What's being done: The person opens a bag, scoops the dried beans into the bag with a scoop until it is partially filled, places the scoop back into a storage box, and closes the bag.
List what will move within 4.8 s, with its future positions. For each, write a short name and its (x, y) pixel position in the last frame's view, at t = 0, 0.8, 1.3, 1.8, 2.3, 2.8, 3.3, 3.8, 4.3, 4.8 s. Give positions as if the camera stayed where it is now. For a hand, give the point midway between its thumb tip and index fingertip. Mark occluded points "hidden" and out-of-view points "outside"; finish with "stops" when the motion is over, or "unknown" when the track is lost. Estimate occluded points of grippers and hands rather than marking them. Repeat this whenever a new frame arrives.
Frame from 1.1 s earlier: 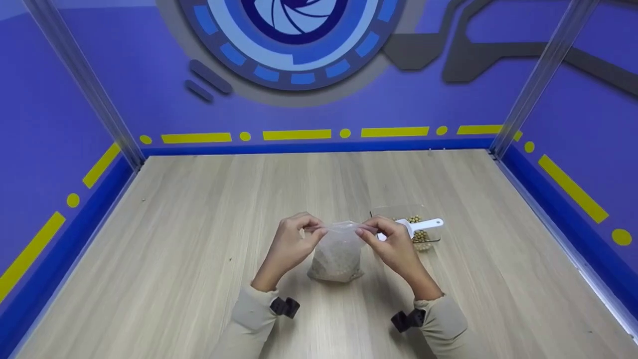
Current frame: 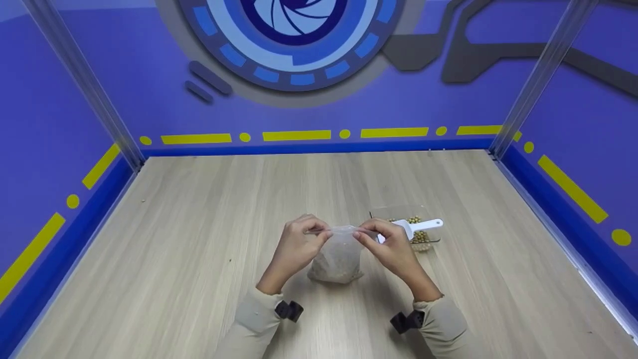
right hand: (360, 239) (362, 237) (358, 237) (348, 236) (343, 237) (342, 237) (344, 238) (350, 238) (354, 236) (360, 236)

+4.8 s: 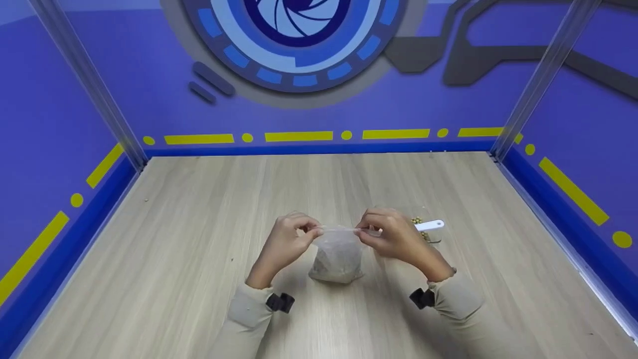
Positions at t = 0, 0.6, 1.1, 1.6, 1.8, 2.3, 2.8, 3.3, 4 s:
clear zip bag of dried beans: (337, 256) (338, 256) (338, 254) (337, 252) (337, 251) (338, 250) (338, 247) (337, 240) (335, 231)
left hand: (326, 235) (324, 234) (322, 233) (319, 227) (319, 226) (318, 225) (316, 222) (314, 211) (311, 198)
right hand: (361, 236) (370, 237) (374, 235) (374, 230) (374, 228) (373, 227) (373, 219) (369, 206) (363, 199)

